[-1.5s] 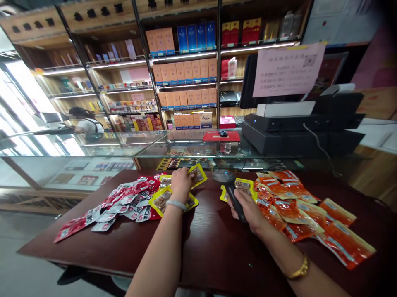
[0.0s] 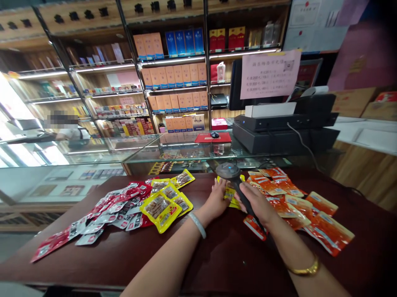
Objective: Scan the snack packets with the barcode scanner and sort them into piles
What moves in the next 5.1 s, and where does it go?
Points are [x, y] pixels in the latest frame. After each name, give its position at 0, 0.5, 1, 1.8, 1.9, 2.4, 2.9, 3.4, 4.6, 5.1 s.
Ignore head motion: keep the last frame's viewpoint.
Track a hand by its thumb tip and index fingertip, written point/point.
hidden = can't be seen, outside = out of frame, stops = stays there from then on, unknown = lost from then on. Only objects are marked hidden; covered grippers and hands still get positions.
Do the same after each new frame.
handheld barcode scanner: [234, 182] [229, 188] [227, 189] [231, 185] [232, 185] [233, 185] [231, 188] [224, 193] [224, 193] [221, 195]
yellow snack packet: [228, 191] [221, 198] [221, 198] [221, 198] [221, 198] [221, 198] [221, 198] [221, 198] hidden hidden
yellow snack packet: [183, 178] [182, 180] [203, 188] [204, 180] [205, 180] [224, 188] [264, 202] stops
yellow snack packet: [169, 192] [169, 192] [169, 192] [169, 192] [169, 192] [169, 192] [169, 192] [175, 199] [213, 201] [218, 207]
left hand: [231, 200]/[230, 178] [191, 185]/[178, 176] [197, 187]/[194, 184] [202, 180]/[198, 180] [204, 180]/[200, 180] [232, 197]/[230, 183] [198, 193]/[199, 186] [181, 190]/[178, 191] [212, 180]/[210, 178] [190, 210]/[190, 203]
right hand: [239, 183]/[238, 192] [233, 189]/[230, 193] [231, 190]/[225, 191] [236, 187]/[233, 193] [237, 187]/[233, 192] [236, 187]/[234, 195] [234, 190]/[233, 196] [228, 195]/[224, 199] [227, 196]/[225, 202] [225, 199]/[223, 205]

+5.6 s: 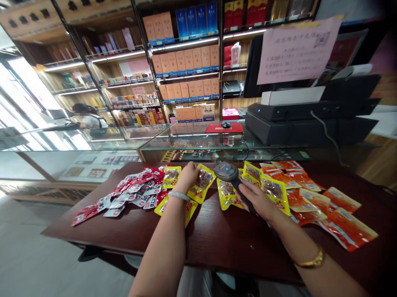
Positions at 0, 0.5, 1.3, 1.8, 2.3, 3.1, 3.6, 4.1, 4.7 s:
handheld barcode scanner: [234, 181] [236, 180] [235, 182] [231, 185] [233, 183] [239, 177] [236, 179] [228, 190] [219, 199]
yellow snack packet: [202, 182] [207, 178] [243, 176] [243, 176] [243, 176] hidden hidden hidden hidden
yellow snack packet: [171, 177] [171, 177] [171, 177] [187, 175] [206, 182] [212, 168] [236, 172] stops
yellow snack packet: [174, 208] [174, 208] [174, 208] [174, 208] [174, 208] [174, 208] [174, 208] [174, 208] [190, 207]
left hand: [199, 168]/[197, 169] [201, 164]/[199, 167] [210, 170]/[210, 165] [201, 177]/[192, 170] [206, 185]/[199, 182] [210, 167]/[203, 169] [236, 185]/[235, 183] [188, 187]/[186, 187] [173, 194]/[171, 200]
right hand: [237, 185]/[234, 189] [239, 183]/[236, 189] [238, 185]/[233, 188] [234, 188]/[230, 193] [236, 185]/[231, 189] [242, 181]/[238, 188] [241, 182]/[237, 188] [232, 193]/[229, 198] [225, 205]/[217, 200]

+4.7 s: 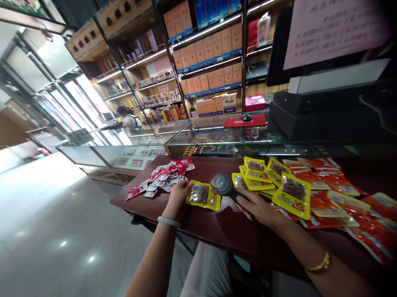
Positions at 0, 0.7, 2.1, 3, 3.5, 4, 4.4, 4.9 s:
handheld barcode scanner: [231, 191] [240, 189] [230, 186] [215, 170] [226, 163] [223, 166] [220, 170] [219, 172]
yellow snack packet: [203, 196] [220, 177] [296, 197] stops
small red and white snack packet: hidden hidden [186, 187] [193, 173] [212, 165] [211, 163] [228, 163] [229, 163]
left hand: [192, 183]/[191, 188] [204, 173]/[204, 180] [215, 186]/[216, 182] [197, 173]/[193, 173] [217, 170]/[212, 166] [217, 169]/[214, 166] [221, 175]/[222, 173] [203, 170]/[193, 164]
right hand: [236, 198]/[230, 192] [244, 192]/[238, 195] [232, 188]/[234, 197] [217, 172]/[215, 177] [228, 166]/[227, 172] [226, 168]/[224, 175] [223, 171]/[221, 177] [222, 174]/[222, 181]

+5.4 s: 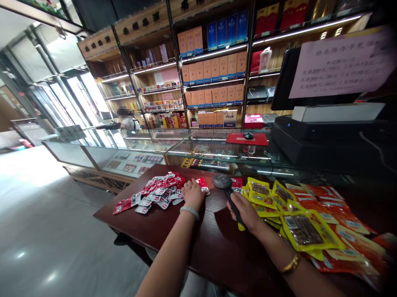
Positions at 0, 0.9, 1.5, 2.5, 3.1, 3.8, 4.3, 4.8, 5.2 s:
small red and white snack packet: [202, 185] [211, 186] [217, 199] stops
small red and white snack packet: hidden hidden [176, 180] [201, 185] [201, 178] [199, 174] [196, 179] [202, 185] [205, 188]
left hand: [206, 190]/[195, 183] [212, 194]/[209, 188] [191, 186]/[179, 179] [204, 190]/[197, 181] [200, 185]/[202, 180] [193, 188]/[196, 185] [204, 189]/[207, 178] [200, 186]/[198, 184] [204, 191]/[198, 182]

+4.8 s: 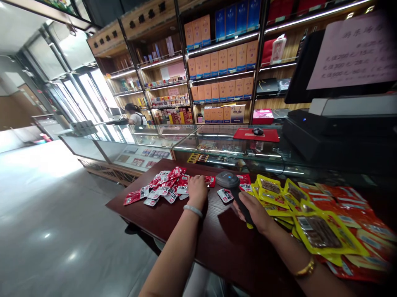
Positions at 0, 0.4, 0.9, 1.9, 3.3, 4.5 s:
small red and white snack packet: hidden hidden hidden [186, 182] [213, 180] [219, 198]
left hand: [208, 182]/[205, 179] [212, 186]/[206, 177] [212, 184]/[205, 177] [208, 181]/[203, 170] [214, 184]/[208, 174] [223, 195]/[215, 181]

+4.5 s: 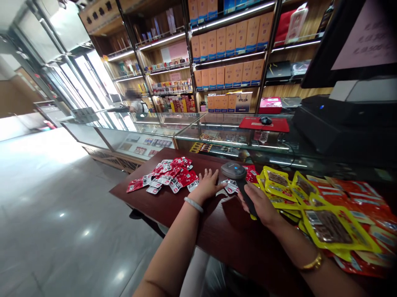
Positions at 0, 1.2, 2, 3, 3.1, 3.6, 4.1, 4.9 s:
handheld barcode scanner: [241, 181] [240, 181] [240, 184] [237, 186] stops
small red and white snack packet: [192, 182] [213, 174] hidden hidden hidden hidden hidden hidden
small red and white snack packet: hidden [174, 192] [174, 192] [197, 194] [202, 195] [204, 183] [215, 189] hidden
left hand: [226, 186]/[218, 172] [211, 177]/[206, 173] unknown
right hand: [244, 185]/[241, 192] [244, 185]/[241, 192] [243, 187]/[241, 194] [240, 189]/[237, 194] [240, 189]/[236, 193] stops

